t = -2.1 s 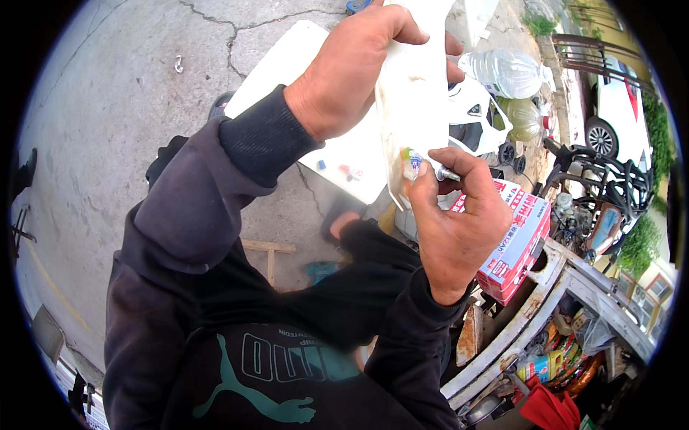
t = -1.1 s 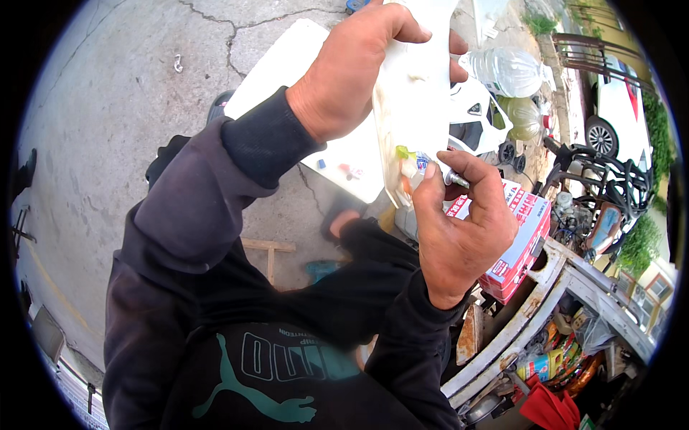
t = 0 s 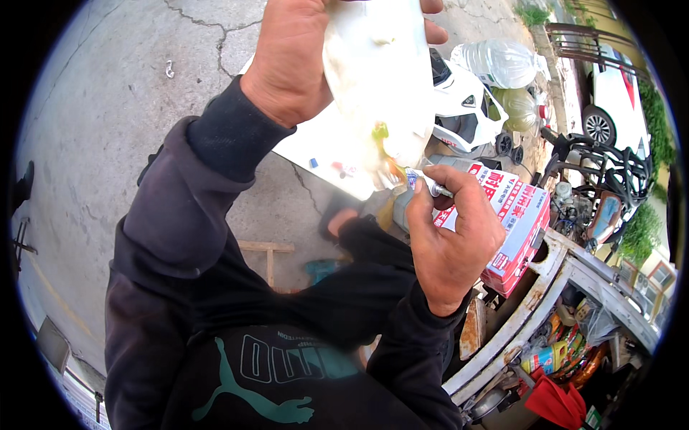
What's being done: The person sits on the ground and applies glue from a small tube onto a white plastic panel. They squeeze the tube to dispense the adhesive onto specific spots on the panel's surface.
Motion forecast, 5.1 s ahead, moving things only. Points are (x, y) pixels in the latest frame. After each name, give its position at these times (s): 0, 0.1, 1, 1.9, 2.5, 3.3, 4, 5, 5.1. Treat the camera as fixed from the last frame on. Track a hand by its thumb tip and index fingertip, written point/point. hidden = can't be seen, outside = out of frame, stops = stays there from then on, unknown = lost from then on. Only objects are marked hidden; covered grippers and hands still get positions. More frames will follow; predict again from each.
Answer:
white plastic fairing panel: (379, 54) (379, 54) (375, 53) (373, 53) outside outside (362, 23) (373, 43) (373, 43)
small blue and silver glue tube: (426, 182) (426, 177) (426, 177) (430, 176) (433, 170) (423, 165) (426, 170) (432, 172) (432, 172)
left hand: outside outside outside outside (374, 7)/(418, 3) outside outside outside outside
right hand: (423, 183)/(432, 171) (423, 182)/(433, 169) (419, 173)/(429, 163) (424, 176)/(434, 153) (437, 182)/(443, 151) (434, 173)/(440, 148) (430, 177)/(443, 158) (429, 181)/(435, 159) (430, 183)/(436, 159)

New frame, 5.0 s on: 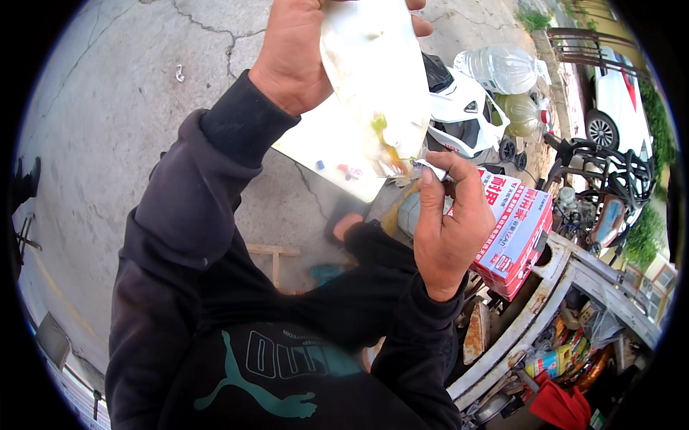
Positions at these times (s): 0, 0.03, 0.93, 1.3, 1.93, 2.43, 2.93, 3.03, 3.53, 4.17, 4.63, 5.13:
white plastic fairing panel: (374, 48) (373, 49) (373, 49) (373, 50) (373, 51) (373, 51) (373, 50) (373, 50) (372, 49) (354, 53) outside (102, 6)
small blue and silver glue tube: (431, 169) (430, 169) (428, 171) (426, 168) (420, 164) (419, 160) (419, 164) (418, 163) (428, 170) (418, 163) (382, 160) (378, 160)
right hand: (428, 177)/(434, 156) (429, 179)/(434, 156) (427, 173)/(432, 160) (429, 170)/(431, 157) (418, 167)/(437, 158) (424, 162)/(436, 149) (426, 171)/(442, 152) (425, 171)/(441, 156) (432, 176)/(444, 163) (422, 169)/(429, 157) (380, 160)/(384, 156) (412, 161)/(418, 148)

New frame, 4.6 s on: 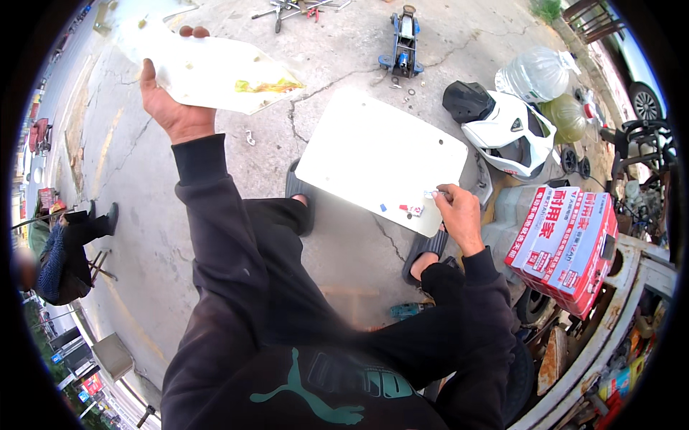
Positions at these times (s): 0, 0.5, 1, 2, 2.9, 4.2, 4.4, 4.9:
white plastic fairing panel: (194, 70) (163, 89) (206, 69) (230, 63) (236, 48) (361, 25) (356, 50) (359, 80)
thin metal nail: hidden hidden hidden hidden hidden (523, 136) (509, 162) (440, 182)
left hand: (147, 73)/(176, 28) (120, 102)/(144, 61) (160, 69)/(195, 33) (210, 34)/(225, 29) (213, 35)/(240, 26) (316, 11)/(376, 13) (295, 31)/(359, 20) (299, 43)/(370, 28)
right hand: (435, 195)/(439, 191) (463, 191)/(467, 177) (479, 156)/(480, 150) (405, 94)/(407, 92) (420, 101)/(421, 101) (537, 128)/(527, 122) (514, 161)/(514, 153) (451, 180)/(459, 157)

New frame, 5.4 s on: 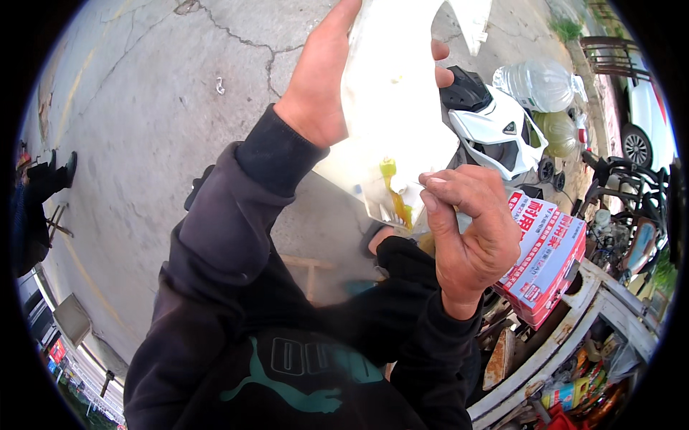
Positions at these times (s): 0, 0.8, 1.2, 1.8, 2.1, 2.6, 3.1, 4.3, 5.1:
white plastic fairing panel: (392, 70) (390, 79) (395, 86) (398, 87) (401, 91) (405, 94) stops
thin metal nail: (413, 187) (401, 193) (403, 171) (397, 174) (397, 191) (406, 194) (409, 186) (402, 186) (411, 188)
left hand: outside/(430, 12) outside/(434, 14) (360, 1)/(443, 15) (364, 4)/(446, 22) (367, 4)/(449, 23) (374, 6)/(454, 29) stops
right hand: (427, 194)/(434, 183) (417, 196)/(417, 190) (415, 179)/(416, 172) (407, 187)/(411, 177) (415, 196)/(418, 189) (419, 200)/(425, 191) (417, 194)/(421, 185) (423, 196)/(421, 189) (422, 193)/(427, 185)

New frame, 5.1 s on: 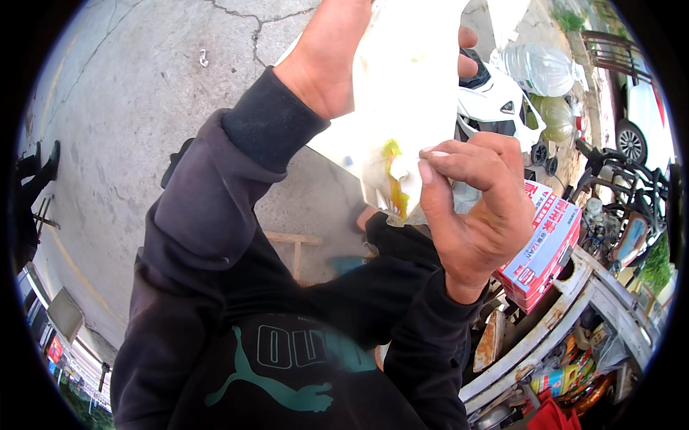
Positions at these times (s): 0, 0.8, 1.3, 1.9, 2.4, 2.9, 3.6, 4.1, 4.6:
white plastic fairing panel: (408, 59) (408, 57) (406, 55) (407, 54) (408, 54) (408, 57) (406, 55) (416, 60) (430, 68)
thin metal nail: (413, 158) (418, 154) (408, 166) (409, 163) (427, 159) (420, 158) (402, 146) (411, 135) (407, 145)
left hand: outside outside outside outside outside outside outside outside/(476, 6) outside/(485, 29)
right hand: (425, 164)/(434, 155) (421, 166)/(432, 157) (421, 176)/(428, 167) (422, 174)/(430, 166) (431, 171)/(444, 161) (425, 170)/(436, 159) (421, 154)/(423, 148) (424, 150)/(430, 138) (426, 156)/(428, 148)

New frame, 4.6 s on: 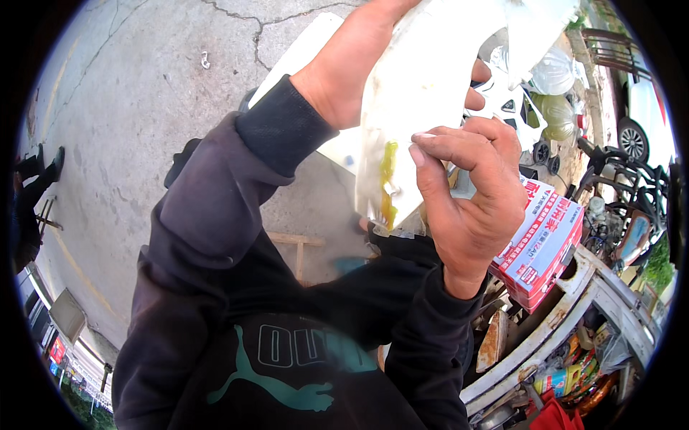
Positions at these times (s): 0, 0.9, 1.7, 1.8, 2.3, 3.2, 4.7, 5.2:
white plastic fairing panel: (428, 67) (430, 70) (425, 61) (425, 60) (417, 51) (415, 51) (398, 49) (398, 49)
thin metal nail: (406, 143) (408, 143) (407, 146) (403, 149) (411, 152) (408, 173) (408, 181) (402, 186)
left hand: outside/(483, 27) outside/(490, 31) outside/(481, 19) outside/(479, 17) outside outside outside outside
right hand: (425, 154)/(427, 145) (424, 153)/(429, 146) (426, 155)/(432, 148) (423, 156)/(427, 149) (416, 164)/(423, 156) (417, 180)/(421, 170) (421, 198)/(423, 180) (421, 199)/(422, 185)

